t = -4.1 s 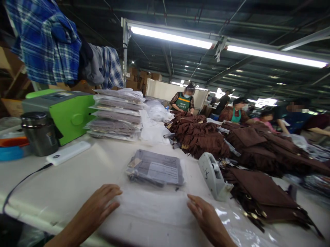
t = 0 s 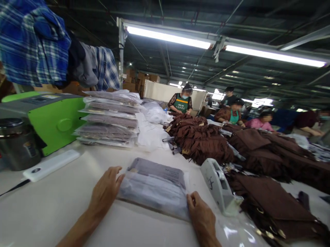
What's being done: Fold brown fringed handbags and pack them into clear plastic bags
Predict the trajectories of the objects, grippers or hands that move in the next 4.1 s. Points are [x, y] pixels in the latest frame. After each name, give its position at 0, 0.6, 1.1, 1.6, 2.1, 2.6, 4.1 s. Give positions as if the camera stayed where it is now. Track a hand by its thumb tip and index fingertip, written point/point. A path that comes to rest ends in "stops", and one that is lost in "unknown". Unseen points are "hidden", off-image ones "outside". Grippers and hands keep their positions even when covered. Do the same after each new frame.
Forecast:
grey pouch in clear plastic bag: [155, 187] [150, 180] [151, 179] [151, 181] [154, 184] [153, 185] [150, 179]
left hand: [125, 175]/[125, 172] [161, 210]/[167, 194] [161, 209]/[168, 194] [164, 212]/[169, 194] [161, 214]/[168, 194] [161, 217]/[168, 194] [160, 209]/[168, 194]
right hand: [190, 195]/[191, 201] [232, 193]/[231, 198] [232, 182]/[232, 187] unknown

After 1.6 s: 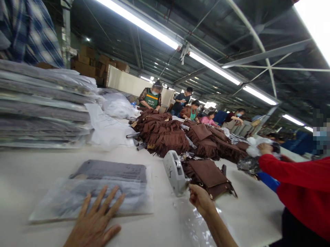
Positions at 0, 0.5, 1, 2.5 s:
left hand: [118, 219]/[125, 197] [114, 223]/[124, 197] [115, 226]/[125, 198] [115, 217]/[125, 197]

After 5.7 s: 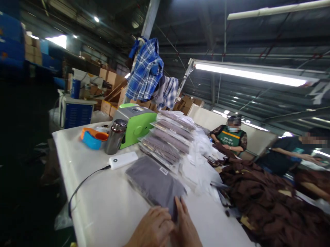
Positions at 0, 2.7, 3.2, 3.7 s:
brown fringed handbag: hidden [254, 174] outside hidden
right hand: [173, 220]/[176, 197] [265, 166]/[267, 169] outside unknown

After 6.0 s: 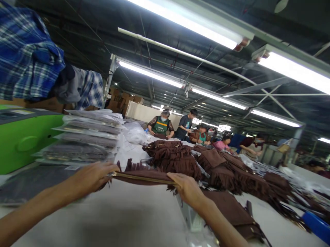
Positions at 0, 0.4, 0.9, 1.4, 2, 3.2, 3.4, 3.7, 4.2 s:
brown fringed handbag: [144, 176] [134, 221] [134, 225] [137, 226] [136, 229] [137, 228] [137, 226] [137, 225] [131, 221]
left hand: [108, 175]/[116, 174] [86, 242]/[96, 241] outside [85, 210]/[91, 204] [77, 223]/[83, 219] outside outside outside [65, 231]/[66, 234]
right hand: [175, 185]/[166, 177] outside/[157, 234] [125, 224]/[128, 205] [126, 224]/[128, 208] outside outside outside outside [182, 230]/[180, 226]

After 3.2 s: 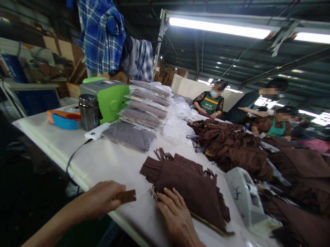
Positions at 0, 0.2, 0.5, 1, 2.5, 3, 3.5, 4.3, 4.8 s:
brown fringed handbag: [187, 190] [188, 190] [188, 188] [182, 182] [174, 179] [172, 178] [175, 180] [174, 177] [173, 178]
left hand: [117, 200]/[119, 202] [119, 219]/[116, 226] [116, 195]/[117, 193] [139, 166]/[140, 168] [185, 213]/[201, 201] [198, 199]/[194, 206] [199, 192]/[193, 201] [199, 195]/[194, 202] [205, 224]/[206, 217]
right hand: [163, 210]/[155, 206] [168, 205]/[158, 195] [168, 206]/[161, 197] [244, 224]/[238, 217] unknown

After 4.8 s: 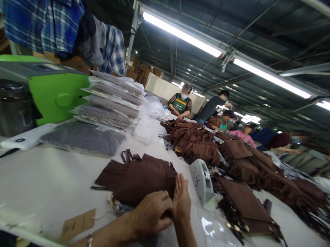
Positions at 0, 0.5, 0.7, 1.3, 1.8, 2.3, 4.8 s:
brown fringed handbag: [142, 181] [142, 181] [140, 181] [139, 182] [140, 182] [138, 184] [152, 182]
left hand: [170, 220]/[171, 213] [169, 201]/[171, 202] [165, 201]/[168, 202] [174, 211]/[173, 204] [171, 198]/[174, 195] [86, 201]/[95, 197] [144, 169]/[140, 161]
right hand: [189, 181]/[182, 175] [190, 175]/[187, 171] [171, 171]/[174, 168] [197, 166]/[184, 159] [178, 170]/[176, 164] [138, 190]/[140, 170] [126, 214]/[117, 212]

